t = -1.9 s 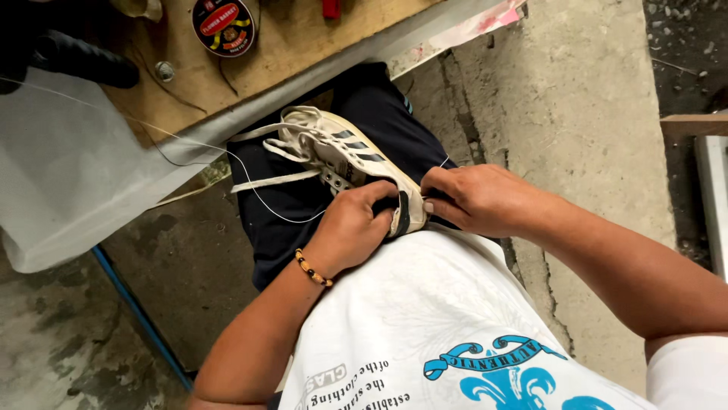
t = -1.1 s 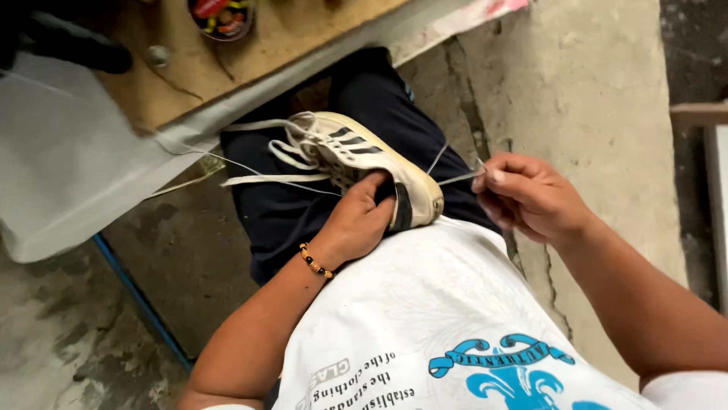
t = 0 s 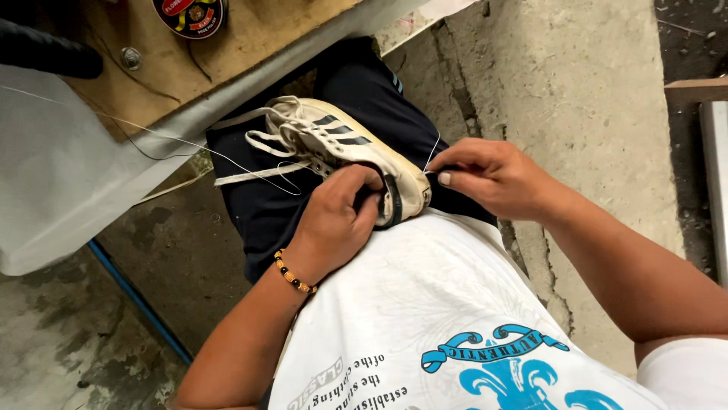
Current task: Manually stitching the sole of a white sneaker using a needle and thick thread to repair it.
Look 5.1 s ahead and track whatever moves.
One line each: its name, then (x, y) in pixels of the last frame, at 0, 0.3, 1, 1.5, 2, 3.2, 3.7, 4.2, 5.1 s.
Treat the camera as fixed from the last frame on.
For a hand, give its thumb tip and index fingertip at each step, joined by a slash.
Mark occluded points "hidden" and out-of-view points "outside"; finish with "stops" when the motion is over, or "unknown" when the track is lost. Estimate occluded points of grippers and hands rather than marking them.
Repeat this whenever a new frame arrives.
stitching awl with dark red handle: (446, 171) (453, 171) (633, 57) (452, 164) (438, 176) (481, 167) (456, 194) (449, 194) (434, 184)
thick white thread: (432, 154) (433, 155) (500, 109) (426, 164) (380, 194) (432, 156) stops
left hand: (373, 190)/(381, 178) (382, 190)/(385, 178) (383, 204)/(372, 204) (390, 199)/(379, 200) (379, 205)/(364, 215) (402, 210)/(396, 191) (402, 210)/(398, 201) (402, 216)/(414, 190) (399, 214)/(411, 186)
right hand: (443, 178)/(429, 167) (448, 179)/(439, 166) (651, 30)/(641, 31) (444, 170)/(427, 148) (413, 200)/(430, 169) (482, 167)/(469, 147) (446, 198)/(428, 179) (449, 195)/(428, 183) (431, 193)/(421, 183)

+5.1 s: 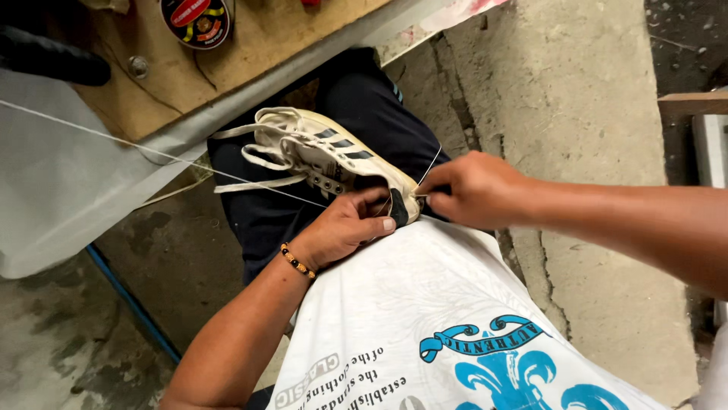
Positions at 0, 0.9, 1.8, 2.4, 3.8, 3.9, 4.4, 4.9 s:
stitching awl with dark red handle: (432, 194) (438, 192) (435, 179) (429, 179) (442, 163) (442, 157) (443, 156) (454, 165)
thick white thread: (430, 166) (370, 205) (228, 161) (230, 164) (423, 147) stops
left hand: (399, 222)/(410, 195) (352, 219)/(354, 205) (382, 194)/(389, 188) (382, 192)/(394, 182) (373, 188)/(371, 169) (375, 189)/(372, 169) (376, 186)/(373, 170) (377, 184)/(373, 169)
right hand: (429, 202)/(420, 193) (430, 196)/(424, 186) (424, 188)/(413, 177) (416, 188)/(423, 175) (431, 171)/(430, 152) (433, 165)/(427, 150) (433, 164)/(425, 148) (447, 167)/(436, 155)

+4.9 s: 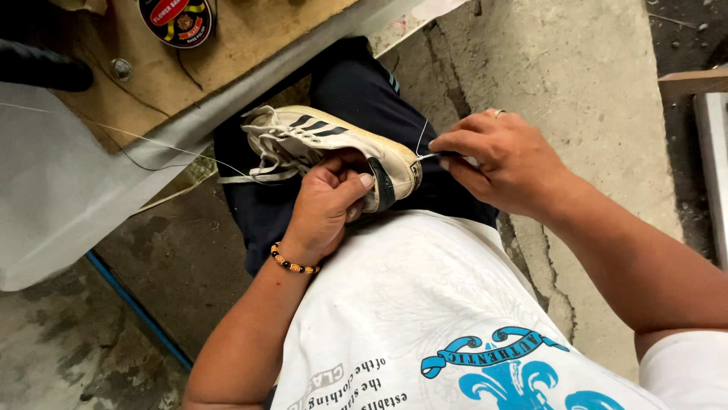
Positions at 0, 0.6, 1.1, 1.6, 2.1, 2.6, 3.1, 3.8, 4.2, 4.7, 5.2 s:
white sneaker with black stripes: (337, 148) (338, 149) (341, 148) (342, 147) (334, 144) (329, 142) (324, 148) (330, 145) (328, 144) (328, 149) (319, 152)
stitching awl with dark red handle: (450, 156) (644, 82) (481, 130) (479, 145) (438, 137) (436, 135) (435, 135) (455, 160) (453, 157) (439, 156) (424, 151)
thick white thread: (421, 139) (503, 104) (426, 131) (444, 138) (369, 160) (425, 116) (417, 132) (418, 121) (418, 120) (417, 125) (413, 126)
left hand: (372, 178)/(368, 163) (387, 177)/(366, 193) (381, 168)/(388, 161) (386, 180)/(371, 138) (357, 173)/(341, 183) (364, 169)/(364, 143) (363, 161)/(356, 164) (407, 171)/(399, 156) (405, 171)/(399, 157) (402, 184)/(397, 176) (397, 181)/(398, 168)
right hand: (443, 158)/(431, 147) (661, 48)/(651, 47) (475, 133)/(460, 110) (472, 138)/(463, 124) (399, 156)/(433, 144) (399, 153)/(428, 142) (418, 141)/(425, 132) (443, 169)/(426, 146) (444, 158)/(424, 144) (434, 158)/(421, 156) (423, 160)/(413, 151)

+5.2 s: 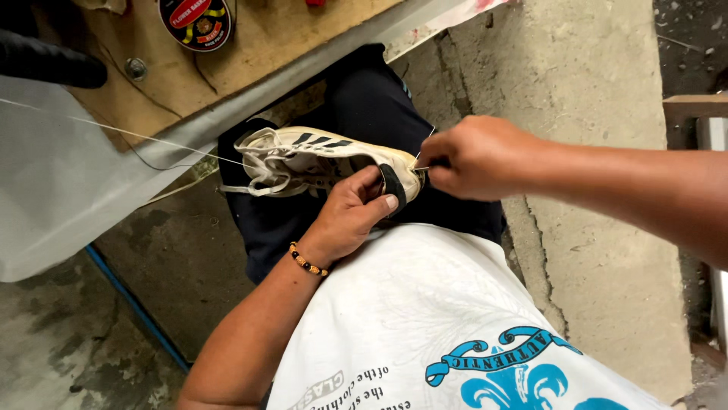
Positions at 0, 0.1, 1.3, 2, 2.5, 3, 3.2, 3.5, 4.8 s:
white sneaker with black stripes: (331, 162) (329, 161) (335, 157) (338, 165) (337, 158) (335, 154) (337, 154) (344, 155) (347, 157)
stitching awl with dark red handle: (435, 165) (426, 170) (439, 154) (437, 157) (434, 157) (455, 145) (442, 154) (500, 140) (457, 148)
thick white thread: (427, 141) (424, 144) (211, 152) (362, 186) (424, 138) (424, 137) (422, 137) (457, 133) (432, 143)
left hand: (407, 194)/(409, 182) (405, 193)/(408, 182) (390, 188)/(382, 165) (332, 202)/(336, 199) (386, 173)/(402, 161) (395, 172)/(405, 168) (377, 171)/(384, 153) (378, 160)/(388, 144) (365, 183)/(370, 167)
right hand: (433, 174)/(423, 164) (435, 177)/(426, 163) (431, 156)/(420, 148) (425, 165)/(427, 153) (423, 160)/(427, 155) (422, 169)/(466, 148) (422, 167)/(434, 158) (497, 120)/(480, 127) (441, 151)/(432, 136)

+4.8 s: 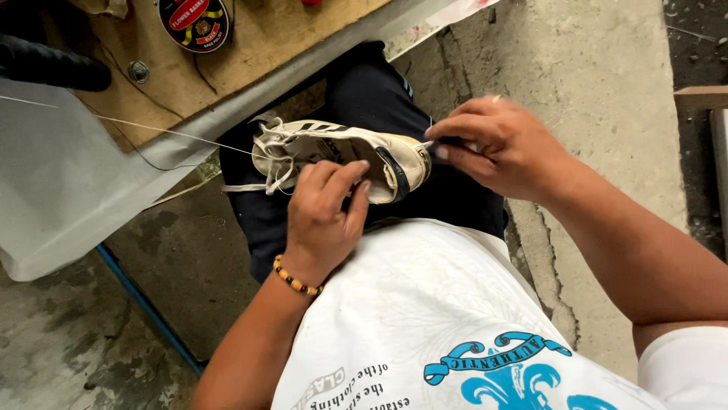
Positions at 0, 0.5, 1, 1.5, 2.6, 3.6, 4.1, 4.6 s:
stitching awl with dark red handle: (453, 143) (497, 141) (709, 95) (444, 138) (437, 149) (460, 171) stops
thick white thread: (428, 139) (451, 132) (528, 110) (441, 101) (366, 157) (430, 135) stops
left hand: (363, 181)/(367, 165) (376, 168)/(375, 162) (377, 166)/(375, 160) (379, 164)/(375, 158) (341, 159)/(331, 172) (408, 174)/(409, 156) (408, 175)/(405, 168) (410, 173)/(407, 166)
right hand: (437, 147)/(427, 132) (506, 130)/(489, 136) outside (435, 146)/(426, 137) (404, 157)/(431, 155) (449, 174)/(435, 155) stops

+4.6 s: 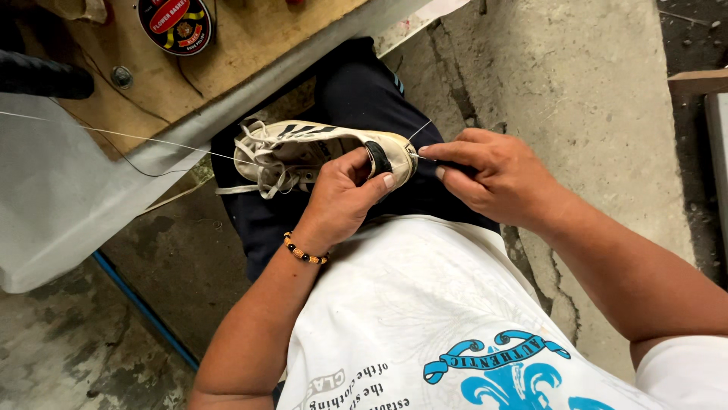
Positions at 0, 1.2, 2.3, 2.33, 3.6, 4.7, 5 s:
white sneaker with black stripes: (326, 154) (310, 157) (308, 164) (307, 164) (316, 154) (332, 151) (335, 153)
stitching awl with dark red handle: (450, 165) (411, 151) (400, 155) (404, 151) (422, 152) (431, 147) (443, 138)
thick white thread: (420, 131) (411, 128) (198, 162) (197, 162) (410, 127) (345, 158) (415, 121)
left hand: (401, 171)/(398, 165) (386, 166)/(390, 158) (373, 177)/(377, 169) (375, 176)/(378, 166) (367, 167)/(385, 152) (315, 154)/(300, 179) (334, 155)/(325, 170)
right hand: (444, 167)/(428, 152) (417, 161)/(421, 155) (403, 159)/(408, 153) (402, 156)/(402, 152) (405, 161)/(430, 148) (394, 167)/(422, 140) (428, 150)/(431, 132)

